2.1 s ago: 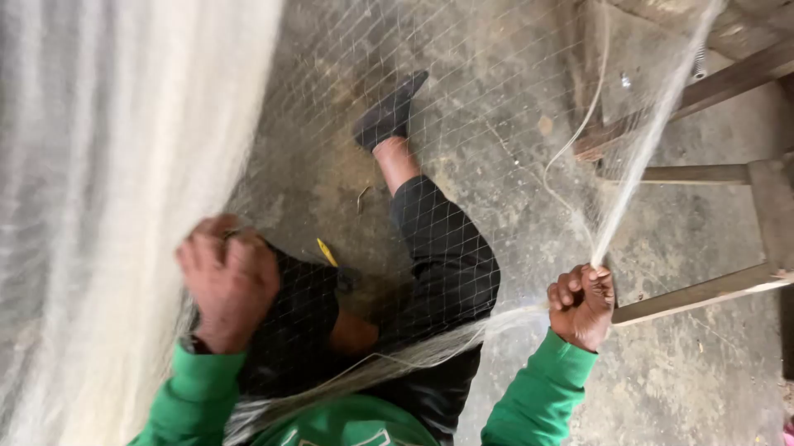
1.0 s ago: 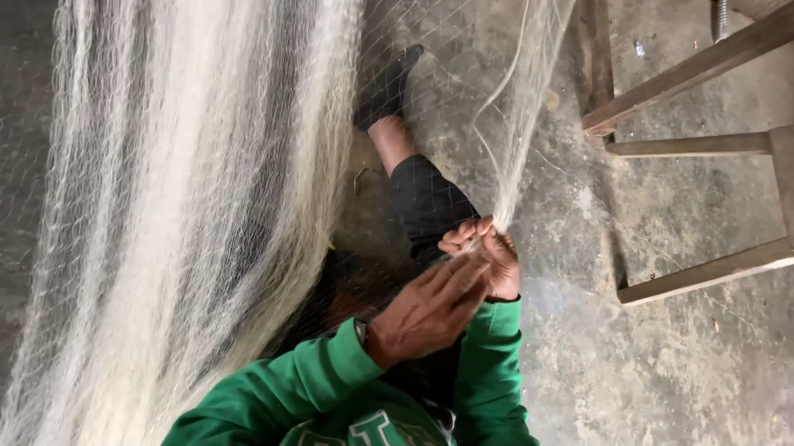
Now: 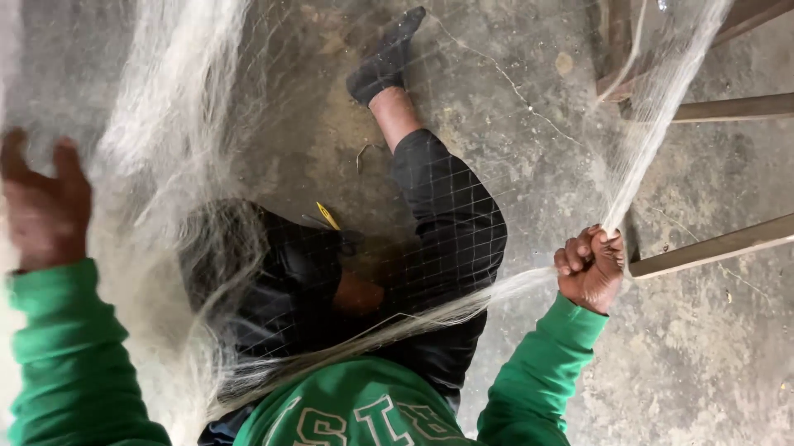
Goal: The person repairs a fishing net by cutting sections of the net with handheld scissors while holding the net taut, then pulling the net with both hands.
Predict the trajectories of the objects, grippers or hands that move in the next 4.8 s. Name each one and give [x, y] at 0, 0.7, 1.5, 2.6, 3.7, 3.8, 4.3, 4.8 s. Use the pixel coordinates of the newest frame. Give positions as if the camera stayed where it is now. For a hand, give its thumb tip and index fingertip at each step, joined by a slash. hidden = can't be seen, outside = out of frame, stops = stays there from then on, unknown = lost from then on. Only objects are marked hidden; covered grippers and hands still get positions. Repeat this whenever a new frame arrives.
white nylon fishing net: [167, 186] [241, 216] [191, 202] [260, 204] [235, 213] [239, 215] [221, 218] [176, 224]
right hand: [602, 235]/[593, 235] [507, 213]/[496, 199] [595, 238]/[593, 244] [561, 249]/[532, 217] [563, 230]/[548, 241] [555, 233]/[540, 229] [544, 218]/[550, 223] [568, 220]/[572, 225]

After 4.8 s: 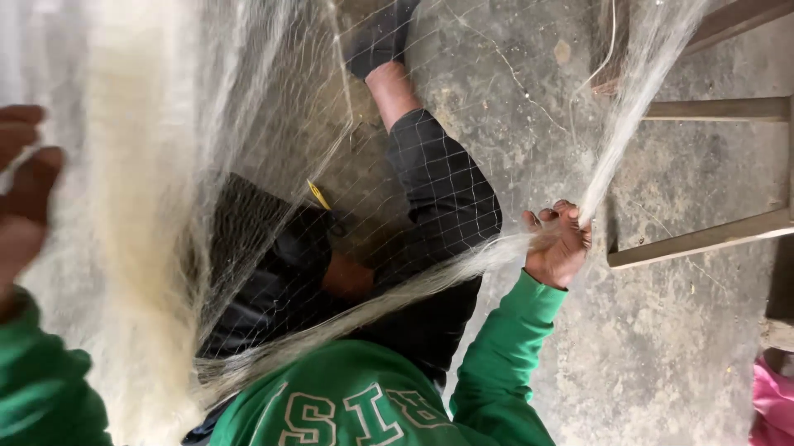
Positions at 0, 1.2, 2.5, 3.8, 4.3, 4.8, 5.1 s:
white nylon fishing net: [155, 198] [169, 202] [201, 211] [169, 232] [203, 226] [213, 203] [210, 201]
right hand: [565, 213]/[569, 218] [584, 232]/[571, 233] [542, 232]/[523, 239] [541, 232]/[535, 245] [541, 220]/[507, 195] [538, 232]/[521, 244] [526, 228]/[517, 239]

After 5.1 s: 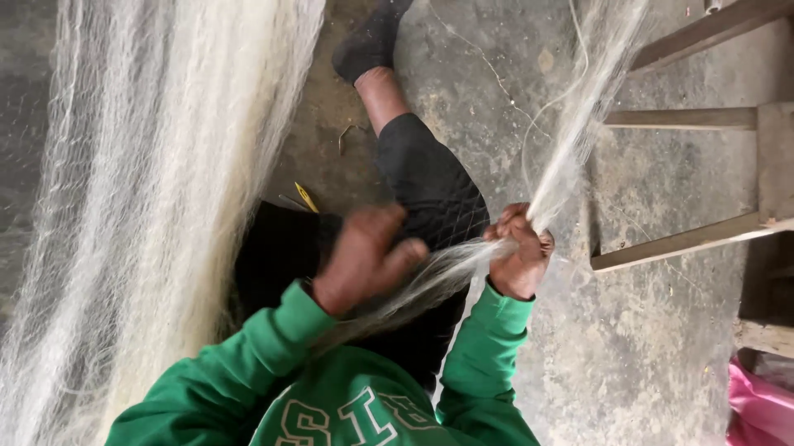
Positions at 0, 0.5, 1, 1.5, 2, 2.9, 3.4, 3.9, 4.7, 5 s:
white nylon fishing net: [198, 198] [197, 203] [193, 209] [193, 212] [186, 203] [183, 206] [193, 208] [192, 202] [177, 246] [182, 212]
left hand: [425, 248]/[406, 210] [445, 301]/[451, 272] [473, 356]/[469, 312] [406, 218]/[393, 196] [463, 321]/[461, 291] [420, 270]/[415, 254] [461, 306]/[469, 295] [399, 276]/[415, 261] [166, 131]/[163, 128] [339, 192]/[325, 172]
right hand: [515, 224]/[507, 235] [526, 224]/[511, 214] [462, 219]/[459, 219] [529, 230]/[510, 224] [517, 229]/[505, 228] [530, 243]/[516, 260] [497, 223]/[485, 221] [507, 235]/[486, 232] [528, 227]/[516, 252] [532, 233]/[517, 256]

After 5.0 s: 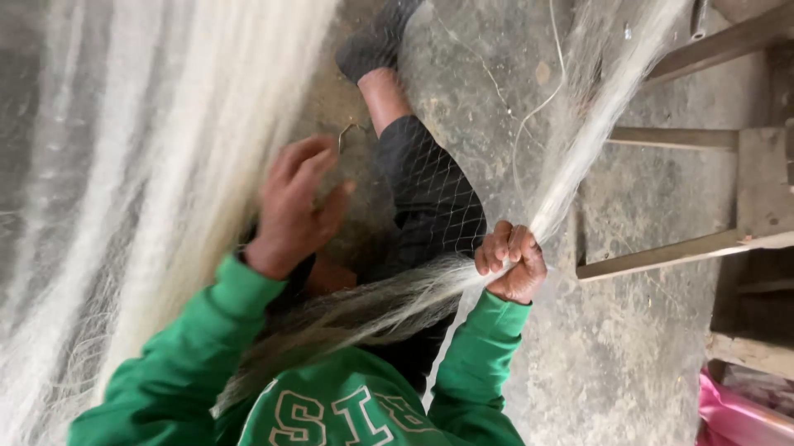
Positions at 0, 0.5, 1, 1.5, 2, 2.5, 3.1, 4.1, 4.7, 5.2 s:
white nylon fishing net: [186, 198] [244, 182] [239, 177] [235, 182] [232, 183] [224, 185] [218, 185] [219, 175] [219, 176] [227, 171]
left hand: [351, 186]/[339, 165] [471, 320]/[479, 295] [416, 247]/[431, 229] [485, 320]/[482, 285] [450, 287]/[448, 263] [415, 212]/[409, 195] [429, 242]/[430, 231] [374, 178]/[377, 167] [397, 238]/[389, 211] [448, 310]/[457, 277]
right hand: [532, 237]/[516, 259] [532, 239]/[509, 239] [530, 240]/[518, 213] [485, 216]/[474, 223] [501, 223]/[488, 225] [527, 236]/[515, 223] [525, 244]/[510, 256] [523, 253]/[502, 253] [520, 243]/[517, 250] [485, 221]/[479, 216]

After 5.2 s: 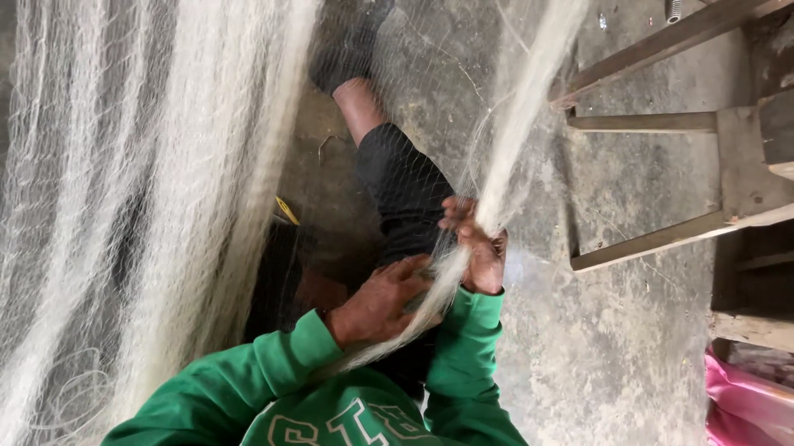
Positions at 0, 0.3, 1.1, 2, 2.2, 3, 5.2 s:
white nylon fishing net: [198, 198] [199, 197] [196, 203] [197, 204] [189, 209] [189, 206] [146, 206]
left hand: [432, 319]/[442, 285] [435, 321]/[441, 297] [449, 335]/[445, 302] [410, 399]/[434, 359] [400, 301]/[410, 261] [423, 261]/[414, 246] unknown
right hand: [464, 226]/[458, 221] [500, 237]/[491, 237] [576, 235]/[556, 223] [515, 253]/[504, 264] [512, 245]/[498, 256] [508, 241]/[499, 261] [505, 245]/[499, 263]

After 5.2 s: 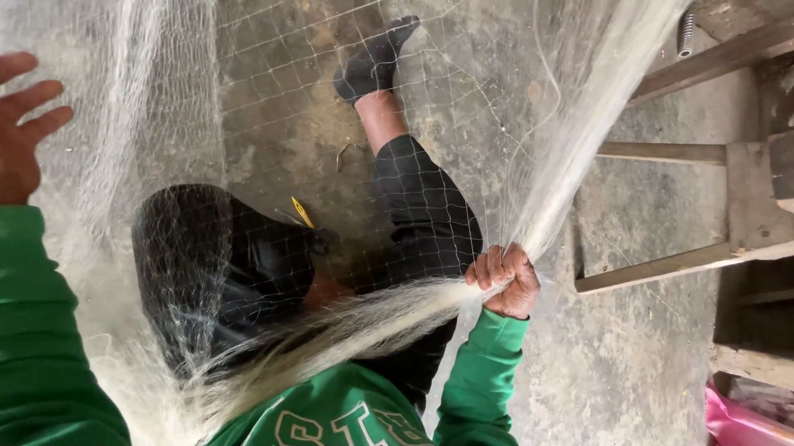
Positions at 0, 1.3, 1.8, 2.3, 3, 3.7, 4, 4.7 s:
white nylon fishing net: [174, 198] [199, 185] [195, 184] [193, 183] [202, 182] [201, 181] [196, 192] [194, 194]

